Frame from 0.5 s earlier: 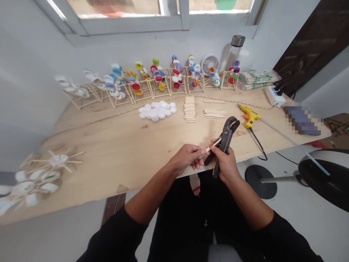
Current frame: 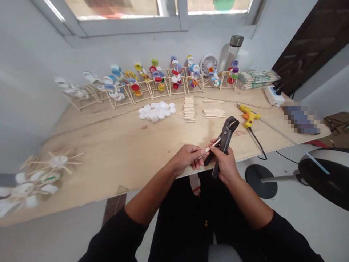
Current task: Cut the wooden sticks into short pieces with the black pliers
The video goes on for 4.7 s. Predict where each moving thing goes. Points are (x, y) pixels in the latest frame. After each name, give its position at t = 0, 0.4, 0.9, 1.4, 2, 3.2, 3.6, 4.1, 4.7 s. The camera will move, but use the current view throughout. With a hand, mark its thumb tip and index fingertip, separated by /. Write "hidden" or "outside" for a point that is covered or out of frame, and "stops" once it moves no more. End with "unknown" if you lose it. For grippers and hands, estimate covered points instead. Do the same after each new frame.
black pliers: (224, 143) (224, 143) (220, 155) (205, 159) (203, 157) (203, 156) (201, 158) (200, 159) (200, 154)
thin wooden stick: (210, 148) (211, 147) (195, 138) (199, 140) (200, 142) (199, 141) (199, 142) (199, 142) (199, 137)
left hand: (208, 152)/(206, 159) (207, 152)/(204, 159) (191, 145)/(190, 151) (189, 147)/(188, 155) (187, 147)/(184, 156) (188, 146)/(187, 154) (186, 148)/(183, 156) (187, 148)/(181, 157) (188, 143)/(183, 152)
right hand: (211, 145)/(212, 141) (211, 146)/(212, 141) (209, 160)/(207, 155) (200, 171)/(197, 163) (201, 169)/(199, 163) (199, 167)/(197, 164) (202, 168)/(199, 164) (202, 170)/(200, 164) (201, 164)/(199, 162)

